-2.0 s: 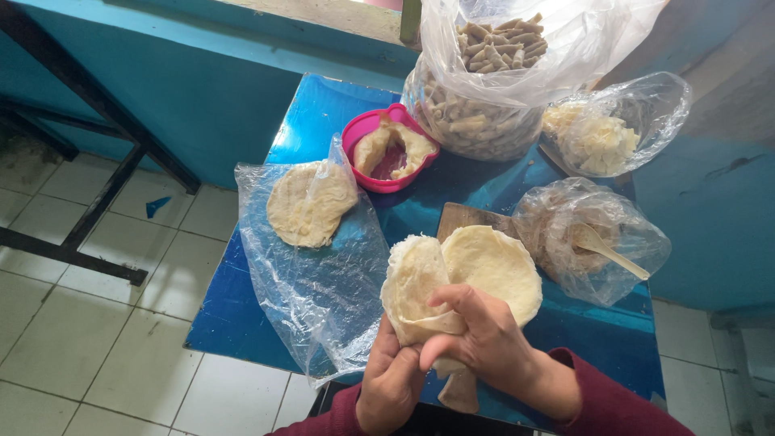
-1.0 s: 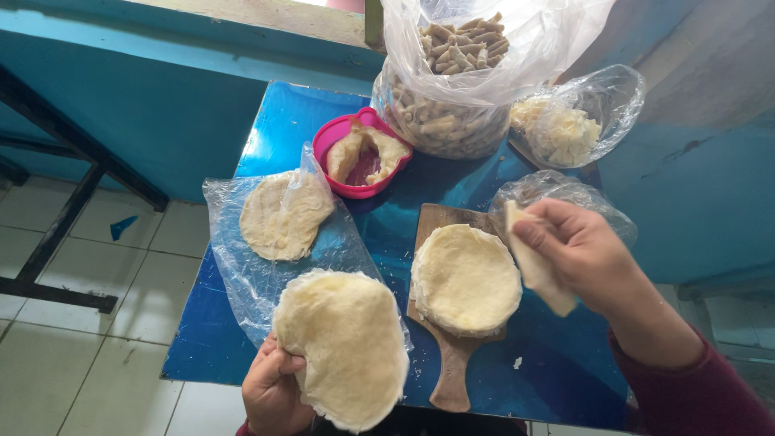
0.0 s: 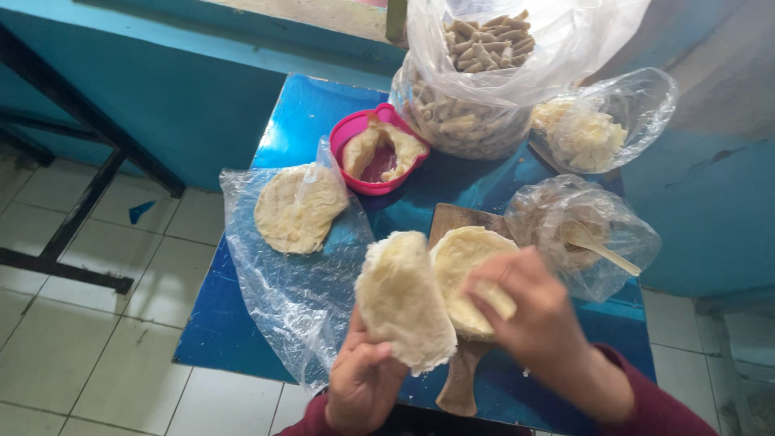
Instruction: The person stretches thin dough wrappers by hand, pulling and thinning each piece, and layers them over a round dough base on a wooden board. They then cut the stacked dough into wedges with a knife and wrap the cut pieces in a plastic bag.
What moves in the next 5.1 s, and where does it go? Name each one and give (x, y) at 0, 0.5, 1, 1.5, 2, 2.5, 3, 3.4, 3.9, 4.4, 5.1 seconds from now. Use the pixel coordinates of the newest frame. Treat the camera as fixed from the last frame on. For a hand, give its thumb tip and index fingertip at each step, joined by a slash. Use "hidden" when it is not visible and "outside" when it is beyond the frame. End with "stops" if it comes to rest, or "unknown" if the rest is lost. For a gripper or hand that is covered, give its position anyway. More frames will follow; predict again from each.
small bunch of dough wrappers: (403, 300) (410, 300) (406, 297) (408, 311) (404, 319) (364, 309) (334, 306) (355, 305) (375, 291) (406, 283) (418, 299)
thin dough wrapper: hidden hidden hidden (431, 310) (438, 311) (459, 283) (501, 281) (480, 283) (481, 278) stops
left hand: (383, 352)/(382, 280) (414, 354)/(396, 283) (410, 336)/(399, 283) (399, 327)/(409, 298) (386, 337)/(391, 297) (331, 332)/(334, 295) (296, 327)/(296, 286) (321, 322)/(321, 284) (350, 316)/(355, 281) (392, 326)/(402, 279) (405, 334)/(383, 278)
right hand: (466, 295)/(472, 274) (430, 352)/(430, 344) (416, 340)/(421, 304) (442, 296)/(440, 291) (454, 294)/(444, 294) (505, 262)/(473, 248) (548, 235)/(529, 236) (485, 242)/(487, 243) (484, 246)/(496, 227) (420, 346)/(423, 328) (432, 333)/(432, 328)

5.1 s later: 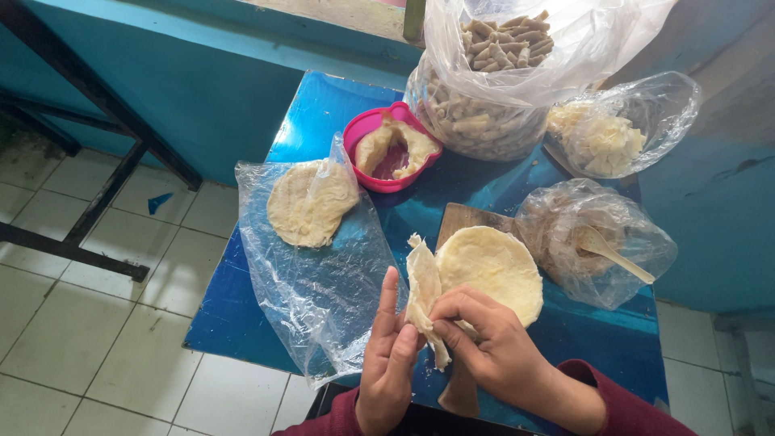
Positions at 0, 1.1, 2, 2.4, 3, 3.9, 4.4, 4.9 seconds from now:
small bunch of dough wrappers: (424, 294) (457, 356) (427, 316) (420, 325) (418, 340) (341, 333) (356, 322) (405, 300)
thin dough wrapper: hidden hidden hidden hidden (437, 354) (573, 252) (482, 269) (472, 266)
left hand: (409, 328)/(390, 272) (436, 336)/(442, 323) (418, 338)/(427, 335) (416, 337)/(415, 314) (404, 327)/(404, 329) (286, 304)/(302, 274) (312, 300)/(324, 276) (376, 315)/(396, 305)
right hand: (437, 329)/(437, 323) (470, 330)/(459, 303) (449, 344)/(455, 329) (452, 328)/(447, 316) (441, 325)/(424, 311) (596, 214)/(563, 218) (490, 312)/(468, 281) (467, 334)/(469, 305)

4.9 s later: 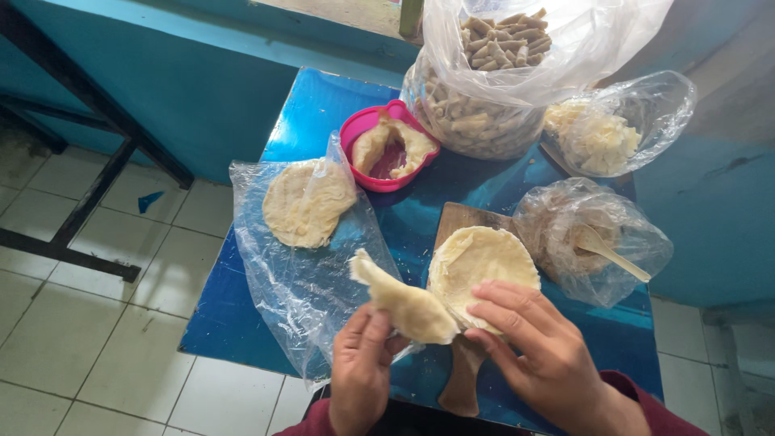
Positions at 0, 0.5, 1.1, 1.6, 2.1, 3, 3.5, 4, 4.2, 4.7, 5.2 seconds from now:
small bunch of dough wrappers: (406, 303) (409, 306) (403, 306) (407, 324) (344, 334) (332, 337) (398, 325) (418, 306) (429, 314) (428, 301) (412, 335)
thin dough wrapper: hidden hidden hidden (429, 333) (460, 319) (478, 268) (492, 272) stops
left hand: (377, 319)/(397, 308) (410, 332)/(414, 322) (422, 333)/(419, 309) (381, 328)/(396, 300) (285, 314)/(315, 289) (295, 305)/(318, 290) (377, 317)/(387, 309) (444, 338)/(434, 326) (444, 334)/(438, 322) (440, 336)/(437, 318) (376, 322)/(413, 290)
right hand: (470, 338)/(472, 309) (436, 341)/(437, 329) (432, 340)/(429, 294) (455, 294)/(430, 297) (504, 274)/(472, 274) (473, 315)/(458, 276) (492, 337)/(489, 279) (466, 340)/(462, 328) (471, 329)/(462, 330) (456, 338)/(452, 285) (488, 287)/(474, 279)

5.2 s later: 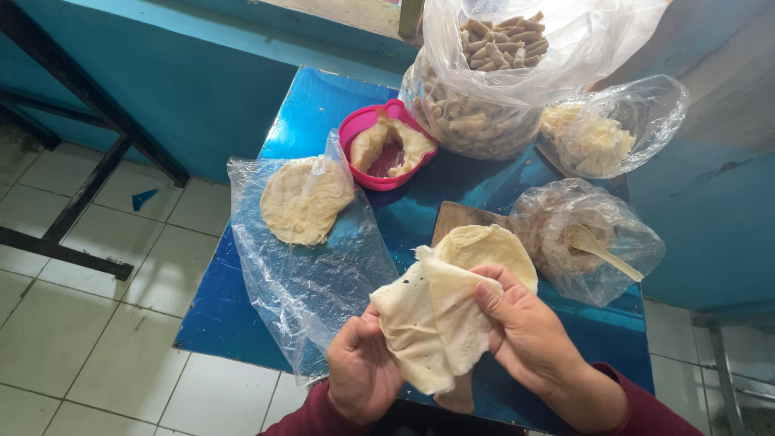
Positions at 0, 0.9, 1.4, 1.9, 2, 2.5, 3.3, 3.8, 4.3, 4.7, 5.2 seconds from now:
stack of round dough wrappers: (488, 260) (488, 260) (488, 260) (488, 260) (488, 260) (488, 260) (488, 260) (488, 260) (488, 260) (488, 260) (487, 281)
small bunch of dough wrappers: (409, 329) (331, 326) (412, 334) (517, 316) (503, 296) (494, 279) hidden hidden hidden hidden hidden
thin dough wrapper: (454, 312) (482, 267) (507, 273) (507, 273) hidden hidden hidden hidden hidden hidden hidden
left hand: (374, 317)/(411, 285) (306, 303)/(323, 283) (420, 349)/(418, 316) (487, 301)/(490, 279) (477, 257)/(477, 249) (474, 247)/(461, 238) (501, 322)/(484, 258) (489, 315)/(468, 251) (496, 264)/(498, 214) (496, 300)/(509, 224) (501, 266)/(470, 228)
right hand: (485, 284)/(471, 275) (489, 304)/(463, 263) (482, 371)/(490, 282) (542, 270)/(537, 270) (522, 244)/(519, 247) (510, 244)/(524, 238) (514, 277)/(523, 248) (473, 309)/(490, 239) (519, 277)/(525, 232) (498, 305)/(533, 245) (746, 211)/(745, 198)

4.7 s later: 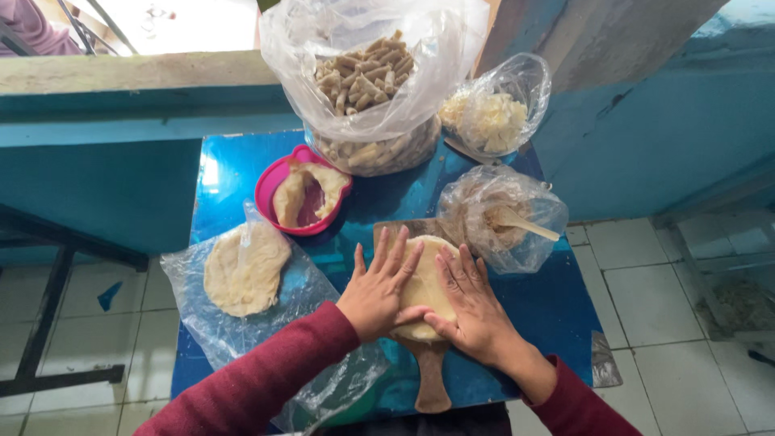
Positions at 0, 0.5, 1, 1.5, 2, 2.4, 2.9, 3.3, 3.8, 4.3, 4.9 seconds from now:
kitchen knife: hidden hidden hidden (578, 188) (549, 240) (451, 275) (408, 293) (416, 293) (417, 286) (408, 273) (410, 281)
left hand: (429, 313)/(418, 243) (426, 279)/(396, 250) (437, 279)/(427, 261) (407, 268)/(415, 249) (435, 309)/(419, 258) (398, 293)/(381, 252) (373, 304)/(351, 242) (376, 310)/(404, 263) (380, 307)/(413, 262) (382, 299)/(411, 259) (385, 293)/(410, 255)
right hand: (429, 319)/(441, 258) (593, 177)/(591, 165) (517, 203)/(512, 172) (587, 215)/(604, 206) (560, 288)/(544, 288) (474, 303)/(469, 289) (437, 318)/(422, 285) (439, 317)/(425, 284) (441, 314)/(425, 277) (426, 298)/(410, 263) (436, 308)/(417, 272)

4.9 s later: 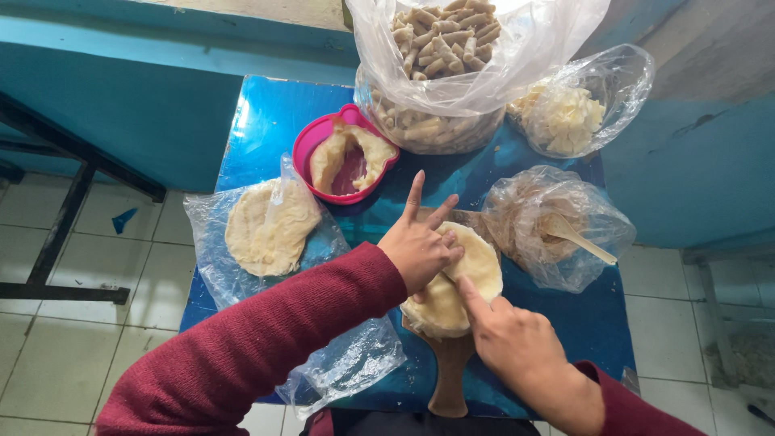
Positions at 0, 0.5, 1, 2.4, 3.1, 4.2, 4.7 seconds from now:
kitchen knife: (452, 280) (475, 296) (481, 301) (508, 315) (579, 378) (503, 280) (469, 269)
left hand: (419, 286)/(454, 251) (426, 279)/(457, 251) (448, 262)/(459, 247) (441, 266)/(466, 246) (432, 300)/(426, 234) (420, 277)/(408, 261) (414, 263)/(408, 259)
right hand: (475, 315)/(461, 272) (507, 339)/(492, 292) (512, 340)/(499, 298) (534, 350)/(527, 317) (606, 412)/(601, 375) (531, 315)/(533, 291) (498, 303)/(492, 271)

